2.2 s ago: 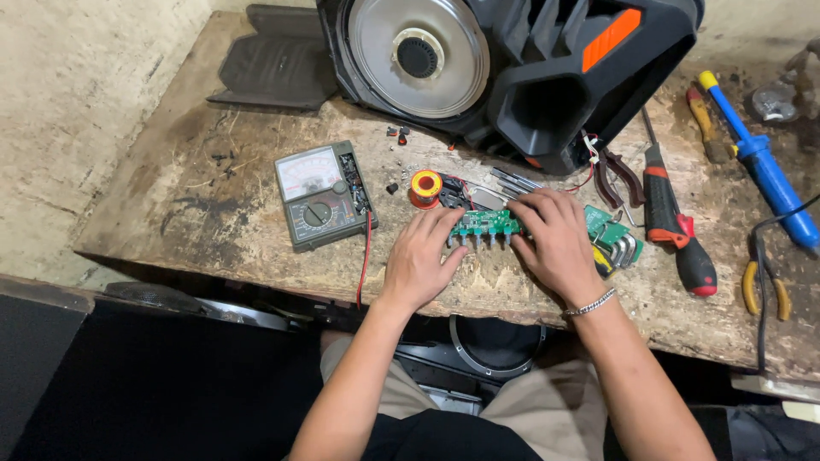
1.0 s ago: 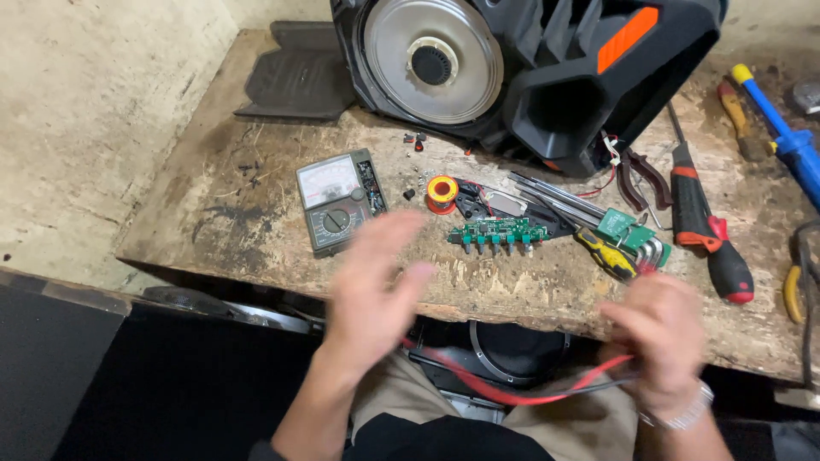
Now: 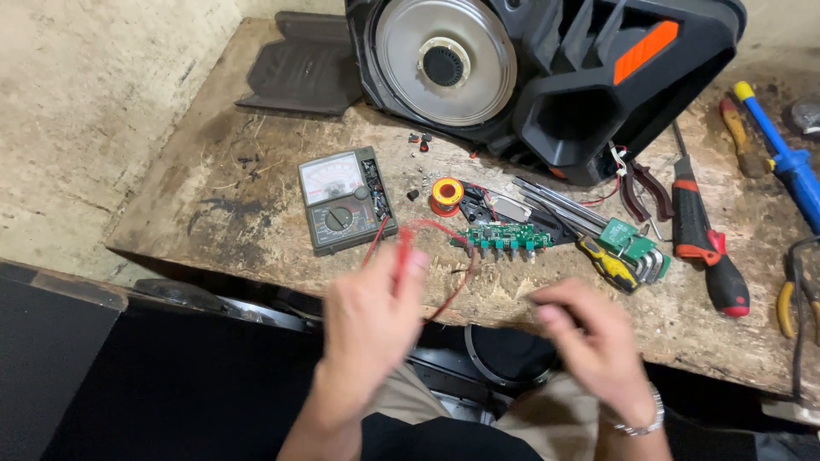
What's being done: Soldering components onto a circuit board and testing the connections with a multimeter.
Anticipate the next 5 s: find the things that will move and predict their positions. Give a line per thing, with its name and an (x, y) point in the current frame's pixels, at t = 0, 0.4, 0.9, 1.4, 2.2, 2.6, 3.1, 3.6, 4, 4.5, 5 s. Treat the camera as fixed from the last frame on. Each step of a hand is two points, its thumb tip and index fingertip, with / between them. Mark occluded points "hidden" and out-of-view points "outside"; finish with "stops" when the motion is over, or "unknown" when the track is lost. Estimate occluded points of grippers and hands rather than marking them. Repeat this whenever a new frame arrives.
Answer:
red multimeter probe: (402, 262) (517, 361) (407, 310) (498, 398) (298, 331) (504, 406) (433, 389) (177, 425) (394, 272) (482, 228) (481, 229)
black multimeter probe: hidden (566, 284) (615, 291) hidden hidden hidden (590, 338) (699, 278) (530, 222) (579, 244) (560, 249)
green circuit board with knobs: (502, 237) (502, 237) (502, 237) (502, 237) (502, 237) (502, 237) (502, 237) (502, 237) (493, 225) (519, 229) (513, 230)
left hand: (418, 257)/(406, 273) (522, 369)/(496, 370) (420, 319)/(428, 334) (514, 411)/(490, 410) (283, 314)/(324, 331) (523, 419)/(490, 416) (452, 398)/(417, 409) outside/(142, 409) (420, 263)/(416, 251) (493, 227)/(496, 219) (491, 227)/(497, 219)
right hand: (542, 312)/(531, 303) (578, 287)/(550, 313) (648, 267)/(593, 264) (482, 337)/(465, 316) (578, 317)/(576, 311) (524, 367)/(508, 337) (623, 296)/(562, 283) (709, 259)/(688, 241) (516, 242)/(513, 215) (568, 228)/(546, 201) (535, 235)/(537, 228)

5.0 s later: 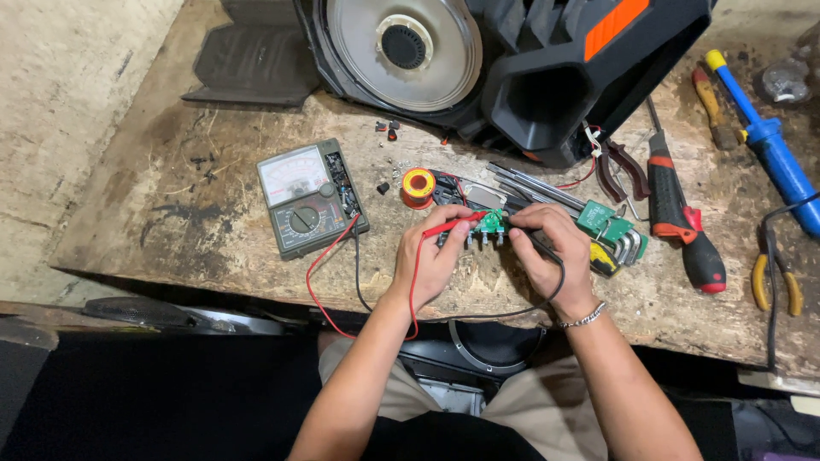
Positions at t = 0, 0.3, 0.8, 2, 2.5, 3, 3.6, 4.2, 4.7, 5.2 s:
black multimeter probe: (536, 242) (532, 239) (533, 240) (533, 237) (529, 237) (537, 238) (564, 246) (560, 246) stops
right hand: (510, 228)/(512, 221) (510, 225)/(509, 223) (509, 225)/(508, 227) (506, 224)/(507, 221) (505, 224)/(506, 223) (515, 223)/(513, 220) (548, 217)/(536, 220) (549, 218)/(530, 232) stops

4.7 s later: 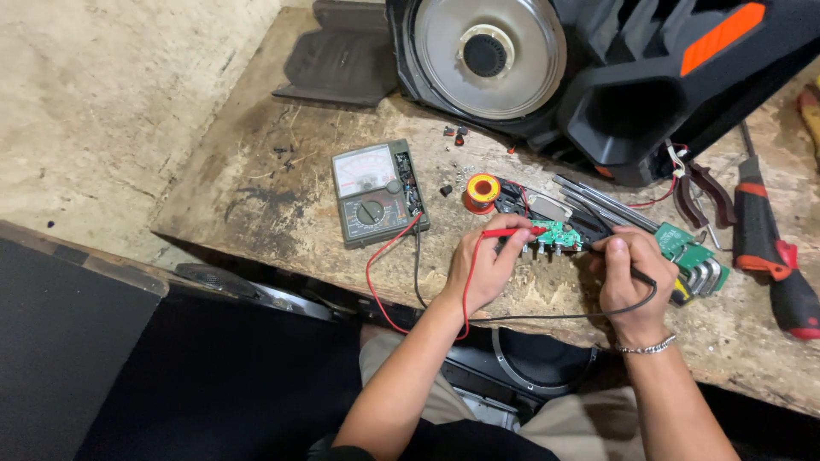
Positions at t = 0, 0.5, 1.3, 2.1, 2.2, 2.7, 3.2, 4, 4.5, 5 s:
black multimeter probe: (630, 266) (625, 265) (625, 263) (624, 264) (623, 264) (621, 263) (616, 262) (611, 261) (608, 262) (607, 250)
right hand: (620, 238)/(599, 249) (615, 237)/(595, 244) (615, 232)/(596, 245) (611, 235)/(594, 249) (612, 234)/(595, 248) (609, 235)/(592, 246) (600, 236)/(586, 245) (595, 237)/(583, 246) (591, 238)/(580, 249) (587, 237)/(587, 229)

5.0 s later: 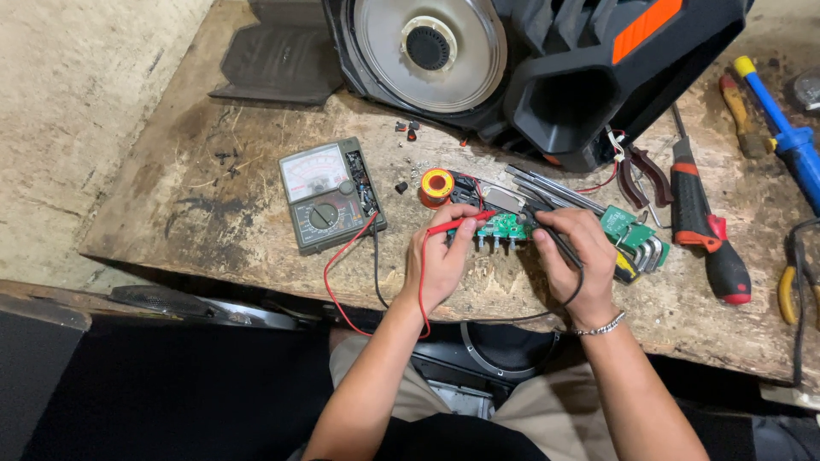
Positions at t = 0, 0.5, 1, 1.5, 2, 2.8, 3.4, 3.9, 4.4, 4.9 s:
red multimeter probe: (461, 223) (471, 231) (474, 233) (474, 233) (467, 236) (600, 243) (631, 260) (559, 268) (554, 265) (552, 265)
black multimeter probe: (556, 239) (561, 241) (559, 240) (554, 240) (564, 243) (296, 352) (358, 306) (477, 247) (482, 249) (487, 252)
left hand: (467, 221)/(475, 216) (480, 229)/(485, 227) (488, 232)/(493, 229) (488, 232)/(494, 228) (482, 233)/(485, 226) (317, 318)/(344, 304) (395, 276)/(406, 249) (508, 246)/(500, 234) (506, 242)/(503, 236) (509, 244)/(507, 237)
right hand: (537, 227)/(536, 219) (540, 228)/(534, 231) (539, 227)/(531, 230) (533, 228)/(527, 230) (544, 229)/(536, 226) (599, 237)/(579, 247) (643, 250)/(607, 246) (539, 251)/(537, 248) (534, 248)/(532, 246) (533, 248)/(531, 245)

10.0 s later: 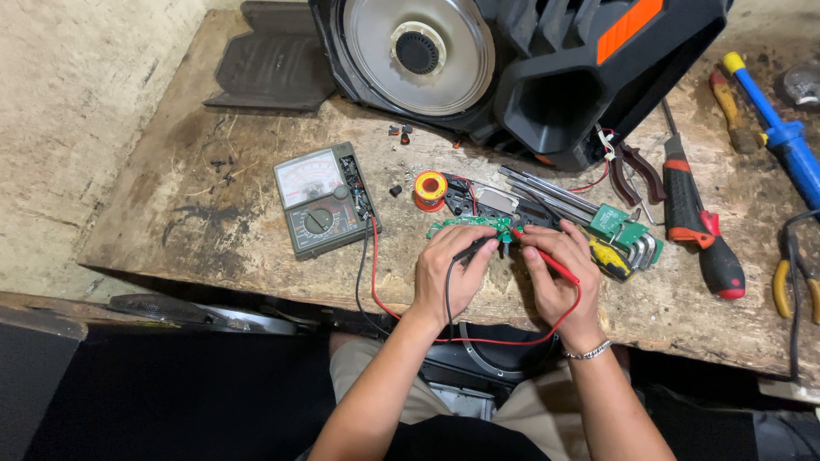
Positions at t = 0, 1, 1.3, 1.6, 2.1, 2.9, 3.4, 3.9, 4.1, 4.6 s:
red multimeter probe: (548, 259) (543, 260) (545, 259) (541, 255) (543, 254) (543, 257) (539, 248) (521, 221) (518, 226) (507, 237)
black multimeter probe: (473, 248) (468, 247) (466, 246) (468, 248) (467, 247) (470, 245) (437, 245) (428, 247) stops
green circuit board with knobs: (478, 224) (478, 224) (478, 224) (478, 224) (478, 224) (478, 224) (481, 233) (472, 234) (467, 233) (458, 228)
left hand: (494, 241)/(496, 236) (490, 240)/(489, 233) (488, 239)/(487, 234) (490, 241)/(489, 236) (490, 241)/(489, 234) (491, 239)/(494, 230) (455, 238)/(453, 227) (448, 239)/(446, 231) (441, 237)/(441, 231) (443, 236)/(441, 236)
right hand: (526, 246)/(522, 243) (520, 249)/(519, 243) (523, 248)/(520, 241) (519, 246)/(518, 238) (521, 244)/(518, 237) (524, 246)/(521, 239) (511, 236)/(510, 232) (503, 215)/(496, 212) (497, 220)/(492, 218) (482, 229)/(481, 229)

